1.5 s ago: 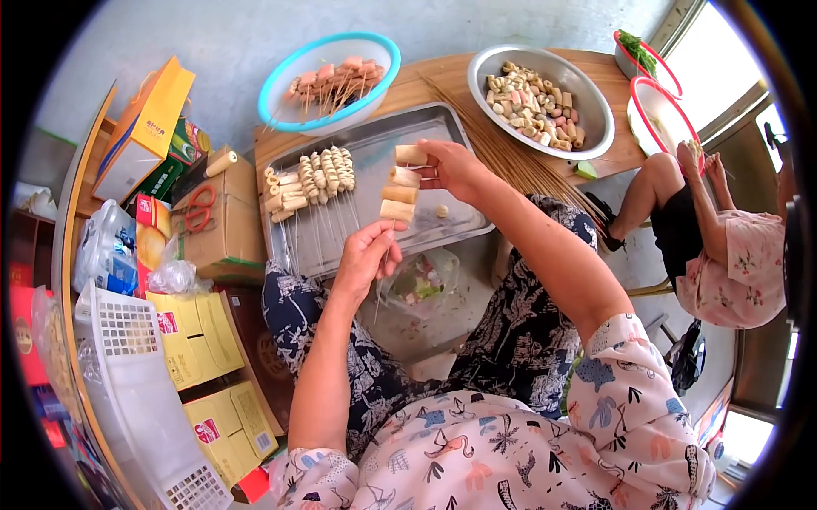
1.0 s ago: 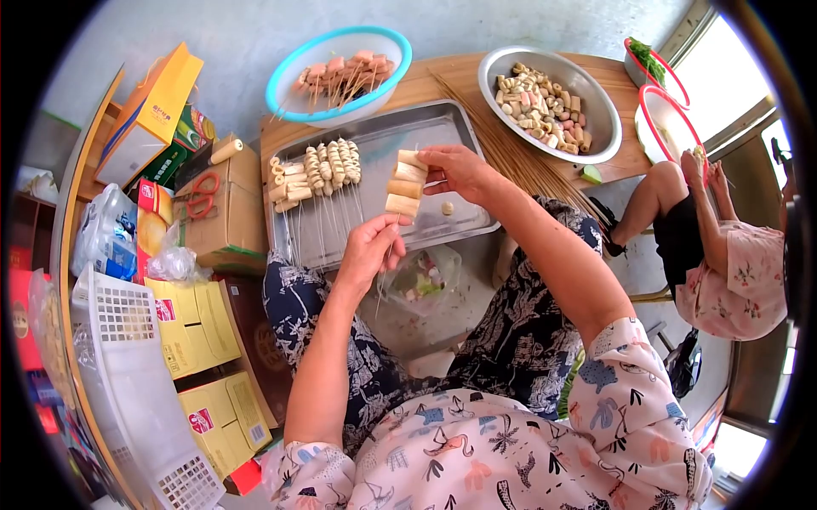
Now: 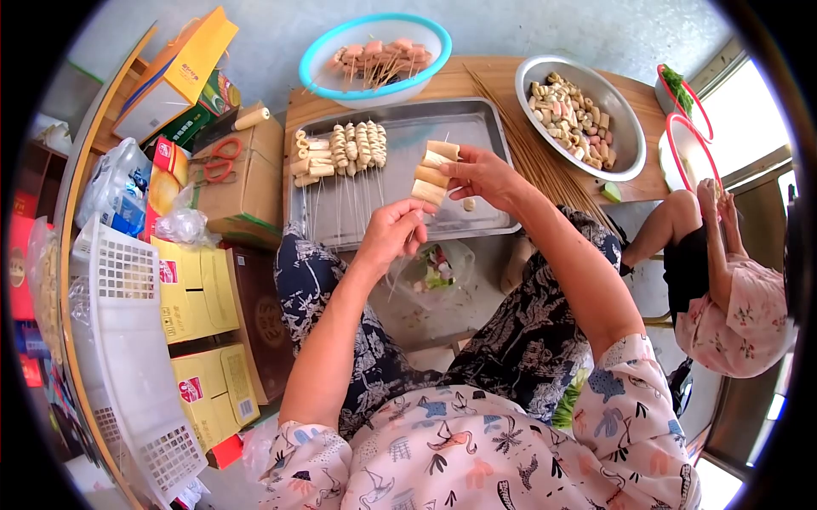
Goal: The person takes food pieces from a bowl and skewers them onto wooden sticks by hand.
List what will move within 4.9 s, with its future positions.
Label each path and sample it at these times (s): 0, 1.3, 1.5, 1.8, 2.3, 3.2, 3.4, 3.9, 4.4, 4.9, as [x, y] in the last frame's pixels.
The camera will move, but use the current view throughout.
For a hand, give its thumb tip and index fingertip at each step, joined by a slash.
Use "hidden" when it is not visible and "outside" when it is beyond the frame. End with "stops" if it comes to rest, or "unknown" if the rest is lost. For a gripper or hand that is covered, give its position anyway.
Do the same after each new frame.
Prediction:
skewer loaded with four beige rolls: [431, 182] [427, 168] [411, 158] [358, 164] [322, 160] [325, 151] stops
right hand: [442, 166]/[434, 158] [460, 150]/[452, 147] [467, 152]/[457, 155] [469, 152]/[458, 155] [470, 159]/[459, 162] [611, 205]/[605, 201] [594, 236]/[590, 238] [577, 234]/[575, 235] [608, 263]/[603, 267] [407, 268]/[409, 277]

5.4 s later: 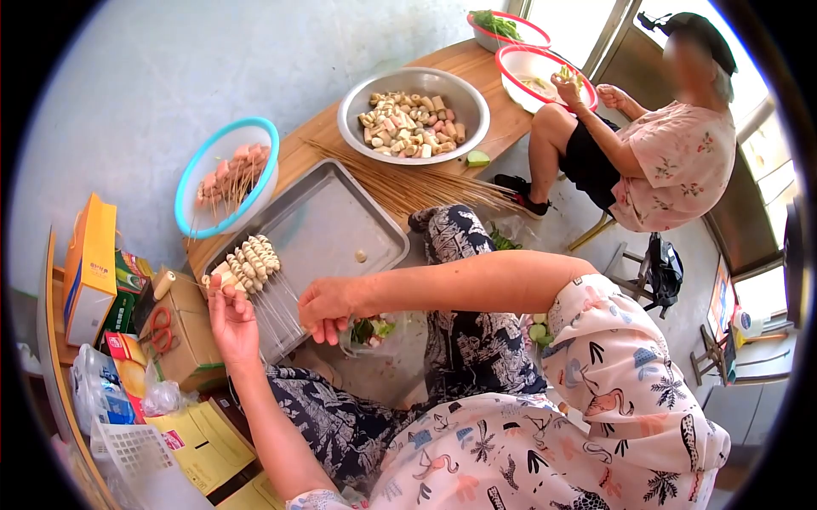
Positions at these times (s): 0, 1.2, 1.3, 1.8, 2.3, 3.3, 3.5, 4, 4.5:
thin skewer stick: [266, 301] [250, 289] [252, 292] [248, 283] [284, 283] [298, 283] [299, 283] hidden hidden
beige tube-shaped food piece: hidden hidden hidden [411, 123] [301, 214] [282, 204] stops
left hand: [214, 292]/[218, 275] [236, 284]/[242, 275] [238, 284]/[244, 274] [244, 286]/[254, 278] [282, 289]/[293, 287] [298, 289]/[307, 291] [299, 289]/[308, 291] unknown
right hand: [307, 327]/[313, 331] [421, 150]/[416, 145] [422, 153]/[421, 148] [407, 116]/[406, 119] [302, 207]/[294, 204] [287, 197]/[280, 198] stops

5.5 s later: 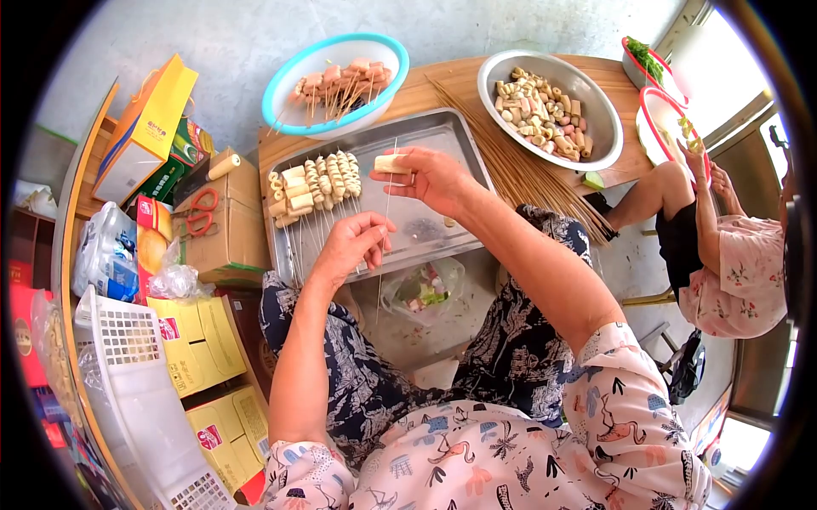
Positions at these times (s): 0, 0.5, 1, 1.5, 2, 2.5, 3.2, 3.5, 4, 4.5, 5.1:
thin skewer stick: hidden [376, 213] [367, 209] [370, 210] [381, 208] [382, 209] [389, 225] [396, 229] [394, 230] [393, 227] [388, 227]
beige tube-shaped food piece: [392, 164] [374, 188] [373, 184] [377, 186] [384, 189] [385, 191] [394, 199] [404, 205] [402, 206] [400, 204] [396, 202]
beige tube-shaped food piece: hidden hidden hidden hidden hidden hidden [452, 144] [427, 139] [424, 141] [422, 142] [415, 154]
right hand: [399, 156]/[386, 156] [383, 183]/[372, 176] [389, 179]/[378, 171] [397, 174]/[388, 169] [551, 126]/[547, 122] [567, 142]/[567, 142] [459, 140]/[450, 137] [441, 137]/[430, 131] [437, 138]/[425, 131] [433, 140]/[422, 132] [421, 151]/[419, 141]

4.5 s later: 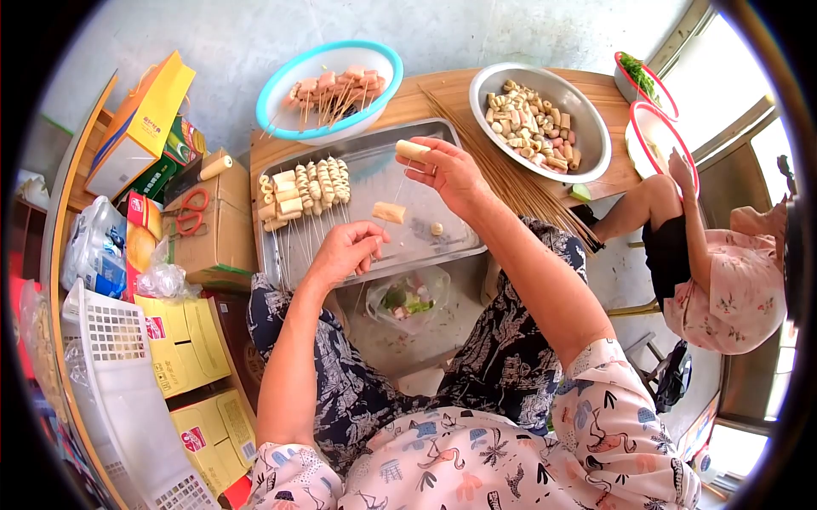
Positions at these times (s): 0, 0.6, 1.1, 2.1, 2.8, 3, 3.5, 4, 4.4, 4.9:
beige tube-shaped food piece: [412, 152] [405, 163] [396, 177] [382, 185] [384, 187] stops
right hand: [423, 150]/[412, 142] [411, 160]/[409, 151] [402, 178]/[399, 165] [382, 203]/[379, 184] [385, 202]/[378, 186] [385, 202]/[377, 185] [398, 187]/[394, 174] [554, 136]/[554, 133] [552, 160]/[556, 152] [547, 128]/[548, 129]

